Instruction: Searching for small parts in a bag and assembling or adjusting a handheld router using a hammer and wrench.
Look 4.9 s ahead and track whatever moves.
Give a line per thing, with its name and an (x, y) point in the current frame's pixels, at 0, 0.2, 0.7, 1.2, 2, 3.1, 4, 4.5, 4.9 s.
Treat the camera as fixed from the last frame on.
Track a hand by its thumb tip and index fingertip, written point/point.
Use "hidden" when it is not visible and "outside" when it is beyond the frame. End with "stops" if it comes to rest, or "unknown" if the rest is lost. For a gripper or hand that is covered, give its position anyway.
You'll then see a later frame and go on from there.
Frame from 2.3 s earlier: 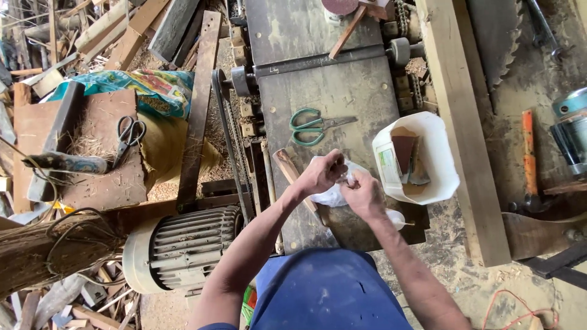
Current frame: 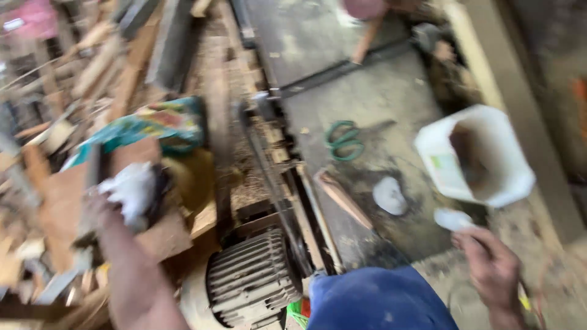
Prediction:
white plastic bag: (131, 191) (132, 184) (366, 255) hidden hidden hidden hidden hidden hidden
small dark metal router part: hidden (443, 243) (552, 304) outside outside outside outside outside outside
left hand: (127, 199)/(110, 185) (153, 180)/(153, 183) (545, 317)/(561, 279) outside outside outside outside outside outside
right hand: (464, 238)/(460, 234) (437, 243)/(431, 239) (548, 324)/(546, 289) outside outside outside outside outside outside

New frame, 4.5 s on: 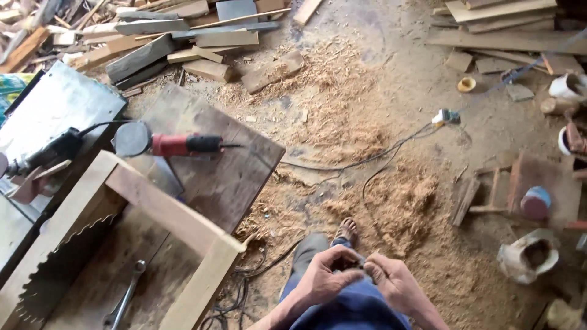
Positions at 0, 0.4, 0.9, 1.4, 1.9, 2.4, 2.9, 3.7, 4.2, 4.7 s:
small dark metal router part: (356, 264) (365, 150) (374, 39) outside outside outside outside outside outside hidden
left hand: (363, 274)/(358, 265) (403, 172)/(397, 173) (375, 15)/(371, 18) outside outside outside outside outside outside outside
right hand: (365, 267)/(366, 279) (403, 179)/(401, 199) (379, 38)/(378, 57) outside outside outside outside outside outside outside

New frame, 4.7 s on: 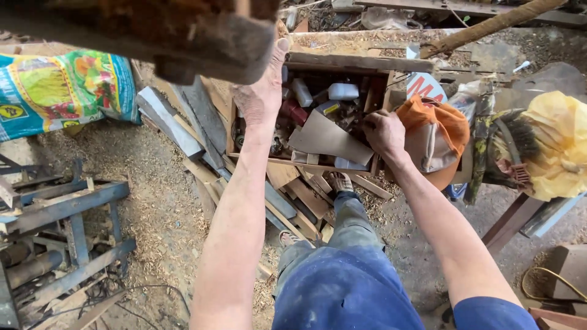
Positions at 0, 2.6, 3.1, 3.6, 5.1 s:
right hand: (363, 124)/(363, 119) outside outside outside outside

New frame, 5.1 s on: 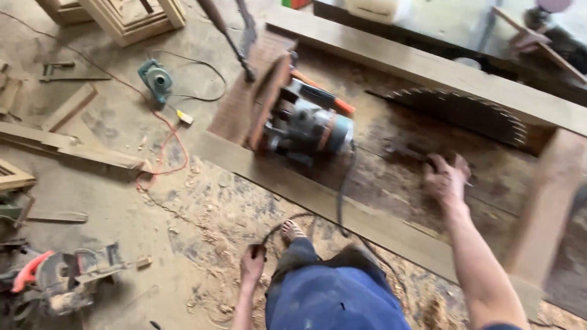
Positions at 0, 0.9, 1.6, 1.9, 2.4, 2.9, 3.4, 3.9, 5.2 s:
handheld router with wooden base plate: (305, 125) (303, 145) (363, 268) (375, 285) (372, 280) (388, 286) (386, 280) (423, 271) (353, 175)
left hand: (261, 250)/(266, 252) (315, 108)/(313, 108) (357, 204)/(366, 196) (372, 241)/(370, 239) (382, 246)/(376, 235) (393, 243)/(388, 236) (398, 244)/(394, 239) (392, 239)/(385, 235) (328, 156)/(334, 152)
right hand: (425, 167)/(428, 156) (280, 154)/(277, 155) (320, 261)/(332, 261) (377, 279)/(376, 290) (370, 302)/(369, 306) (388, 322)/outside (390, 314)/(377, 311) (412, 301)/(407, 306) (353, 212)/(385, 210)

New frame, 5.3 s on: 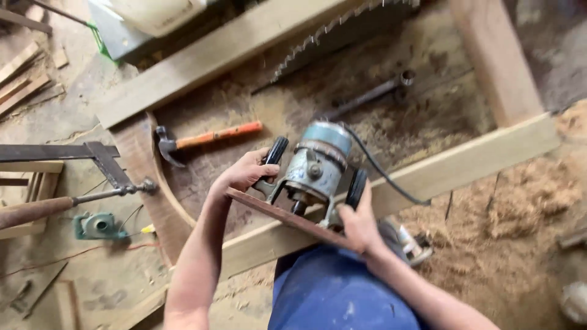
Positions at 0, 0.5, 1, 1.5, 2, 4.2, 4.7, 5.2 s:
handheld router with wooden base plate: (314, 171) (306, 170) (289, 158) (255, 159) (297, 151) (288, 151) (258, 176) (269, 169)
left hand: (280, 170)/(280, 161) (209, 170)/(229, 175) (209, 99)/(234, 108) (220, 202)/(223, 186) (339, 222)/(329, 225) (216, 247)/(229, 231) (224, 184)/(228, 175) (236, 172)/(227, 163)
right hand: (336, 209)/(365, 173) (332, 198)/(332, 200) (304, 202)/(300, 214) (271, 150)/(242, 126) (250, 124)/(257, 123) (234, 37)/(206, 46) (195, 71)/(190, 73) (227, 70)/(223, 81)

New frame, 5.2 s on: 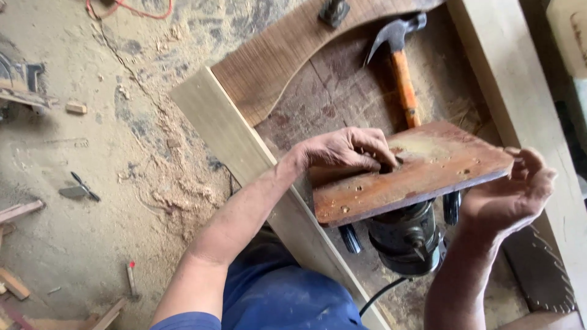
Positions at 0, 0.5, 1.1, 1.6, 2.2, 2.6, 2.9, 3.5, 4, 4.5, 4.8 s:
left hand: (377, 164)/(395, 159) (318, 196)/(331, 176) (330, 200)/(339, 183) (324, 200)/(332, 182) (317, 240)/(329, 184) (316, 210)/(327, 182) (313, 200)/(325, 181) stops
right hand: (554, 176)/(523, 155) (455, 158)/(488, 128) (567, 142)/(536, 125) unknown

